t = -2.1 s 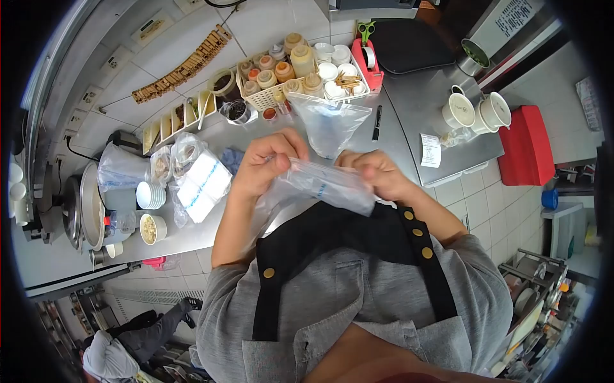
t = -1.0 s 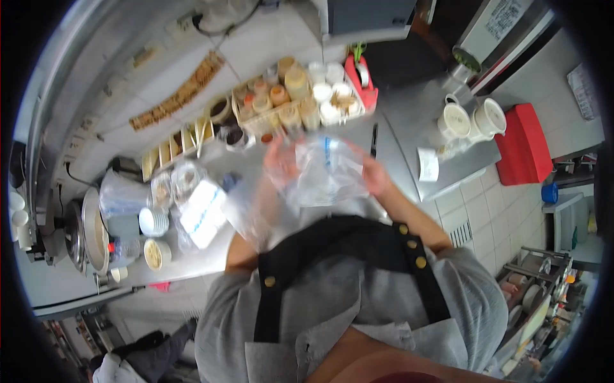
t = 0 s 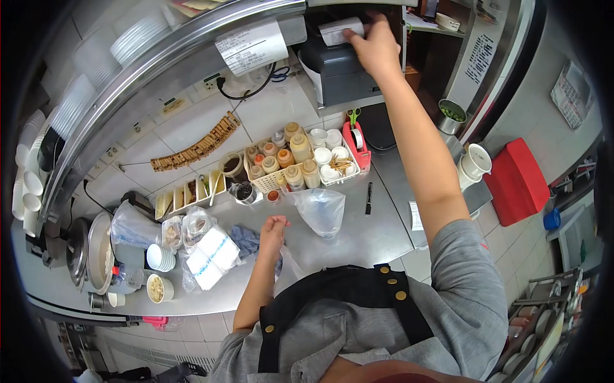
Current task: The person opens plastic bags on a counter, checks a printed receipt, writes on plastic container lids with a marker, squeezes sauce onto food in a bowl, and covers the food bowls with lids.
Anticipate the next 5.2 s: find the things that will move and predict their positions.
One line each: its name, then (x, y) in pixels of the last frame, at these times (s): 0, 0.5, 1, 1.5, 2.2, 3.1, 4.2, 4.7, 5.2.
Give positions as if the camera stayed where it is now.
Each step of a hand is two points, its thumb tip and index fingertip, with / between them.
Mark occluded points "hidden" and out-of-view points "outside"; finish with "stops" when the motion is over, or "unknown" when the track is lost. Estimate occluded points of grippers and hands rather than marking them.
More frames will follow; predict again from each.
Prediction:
clear plastic bag: (287, 270) (278, 232) (223, 202) (296, 212) (298, 231) (330, 254) (323, 205) hidden hidden
printed paper receipt: (340, 32) (294, 123) (173, 104) (161, 96) stops
left hand: (283, 218)/(284, 218) (276, 175)/(249, 143) (162, 117)/(162, 112) (269, 203)/(263, 175) (293, 229)/(277, 203) (317, 236)/(313, 239) (308, 215)/(313, 211) (236, 241)/(231, 239) (229, 245)/(228, 248)
right hand: (350, 30)/(371, 16) (305, 139)/(299, 128) (321, 197)/(316, 176) (314, 226)/(311, 201) (310, 222)/(308, 210) (330, 255)/(338, 259) (342, 221)/(336, 209) (317, 265)/(319, 266) (271, 257)/(266, 249)

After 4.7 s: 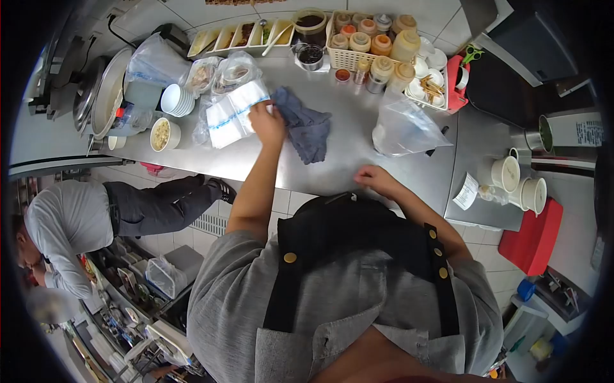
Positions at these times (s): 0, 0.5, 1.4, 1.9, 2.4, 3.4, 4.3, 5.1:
clear plastic bag with blue print: (240, 113) (238, 110) (358, 150) (432, 159) (429, 204) (415, 187) (414, 131) (414, 131)
clear plastic bag: hidden hidden hidden hidden hidden (334, 187) (353, 154) (382, 198)
left hand: (277, 108)/(273, 104) (266, 108)/(262, 110) (355, 123)/(352, 94) (314, 63)/(316, 59) (424, 187)/(443, 182) (359, 174)/(370, 170) (357, 131)/(362, 116) (380, 177)/(395, 150)
right hand: (355, 178)/(356, 179) (311, 145)/(309, 132) (372, 147)/(371, 143) (460, 171)/(453, 172) (426, 194)/(439, 193) (469, 201)/(462, 193) (398, 172)/(404, 160) (389, 187)/(390, 184)

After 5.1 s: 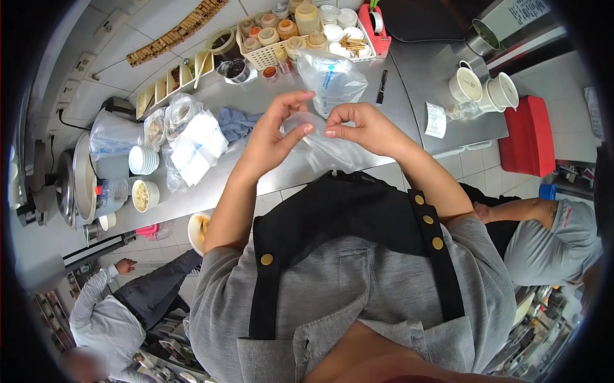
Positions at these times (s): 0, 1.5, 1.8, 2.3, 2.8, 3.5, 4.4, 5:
cup lined with clear plastic bags: (333, 82) hidden (337, 92) (335, 83) (333, 60) stops
clear plastic bag: (324, 146) (318, 97) (337, 89) hidden hidden hidden hidden hidden
paper bowl of fried food: (201, 233) (201, 233) (201, 233) (213, 158) (234, 168) (334, 121) (307, 144) (307, 144)
blue cleaning cloth: (242, 124) (242, 124) (242, 124) (242, 124) (242, 124) (259, 131) (266, 104) (277, 99)
left hand: (312, 127)/(309, 96) (259, 61)/(306, 47) (297, 83)/(318, 85) (218, 154)/(209, 150) (234, 185)/(227, 173) (263, 130)/(256, 124) (275, 128)/(268, 120) (272, 109)/(268, 110)
right hand: (327, 133)/(329, 132) (365, 80)/(353, 63) (351, 107)/(347, 92) (340, 116)/(327, 116) (312, 129)/(305, 127) (356, 110)/(351, 105) (327, 120)/(325, 119) (326, 129)/(323, 126)

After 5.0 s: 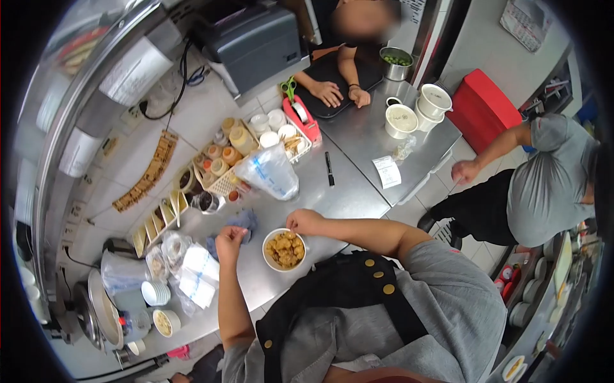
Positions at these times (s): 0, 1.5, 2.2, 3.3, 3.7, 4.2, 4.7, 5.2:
paper bowl of fried food: (284, 250) (286, 245) (285, 244) (292, 243) (292, 241) (293, 240) (291, 238) (278, 239)
blue cleaning cloth: (242, 225) (247, 228) (244, 231) (247, 224) (257, 229) (261, 235) (258, 231) (253, 238)
left hand: (244, 231)/(241, 233) (251, 231)/(253, 233) (155, 185)/(151, 182) (276, 231)/(272, 230) (274, 247)/(267, 248) (271, 255)/(266, 256) (276, 248)/(271, 249) (270, 256)/(268, 262)
right hand: (293, 231)/(290, 229) (279, 223)/(274, 225) (278, 224)/(275, 225) (281, 222)/(281, 222) (287, 220)/(288, 219) (289, 217)/(288, 218) (286, 217)/(286, 215) (289, 223)/(291, 221)

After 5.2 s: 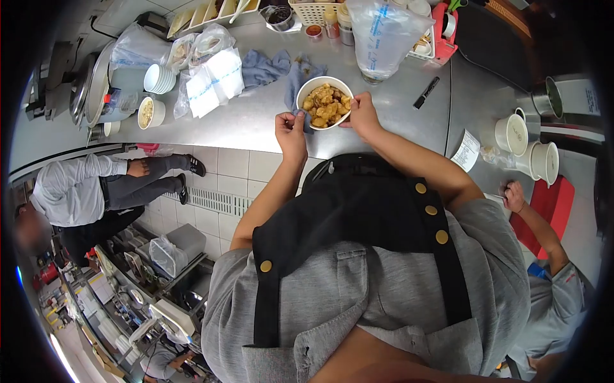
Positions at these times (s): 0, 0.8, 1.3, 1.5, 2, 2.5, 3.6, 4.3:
cup lined with clear plastic bags: (384, 40) (384, 40) (384, 39) (391, 44) (433, 49) stops
paper bowl of fried food: (324, 103) (324, 63) stops
blue cleaning cloth: (299, 82) (368, 132) (377, 128) stops
beige sauce squeeze bottle: (346, 16) (346, 16) hidden hidden hidden (353, 9) (299, 4) (270, 40)
left hand: (300, 113)/(294, 118) (333, 70)/(330, 65) (350, 23)/outside (352, 14)/outside (381, 26)/(364, 2) (369, 26)/outside (302, 23)/outside (292, 50)/(310, 47)
right hand: (349, 99)/(351, 99) (388, 129)/(391, 119) (363, 72)/(399, 48) (366, 70)/(396, 52) (399, 74)/(433, 64) (412, 97)/(449, 87) (432, 103)/(451, 94) (435, 108)/(448, 99)

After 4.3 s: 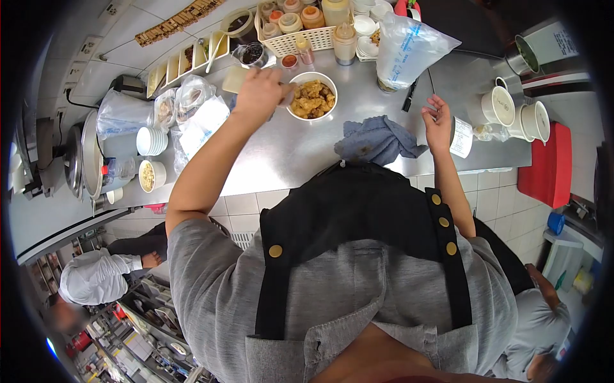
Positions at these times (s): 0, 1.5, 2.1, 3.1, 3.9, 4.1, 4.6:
blue cleaning cloth: (376, 141) (385, 130) (381, 130) hidden hidden (391, 146) (391, 146)
beige sauce squeeze bottle: (254, 86) (320, 46) stops
clear round plastic lid: hidden hidden hidden hidden (340, 133) (341, 133) (359, 143)
clear round plastic lid: hidden hidden hidden hidden (341, 133) (341, 132) (355, 142)
left hand: (278, 92)/(294, 84) (385, 129)/(398, 110) (248, 48)/(254, 20) unknown
right hand: (423, 110)/(432, 96) (404, 120)/(395, 110) (369, 151)/(383, 124) unknown

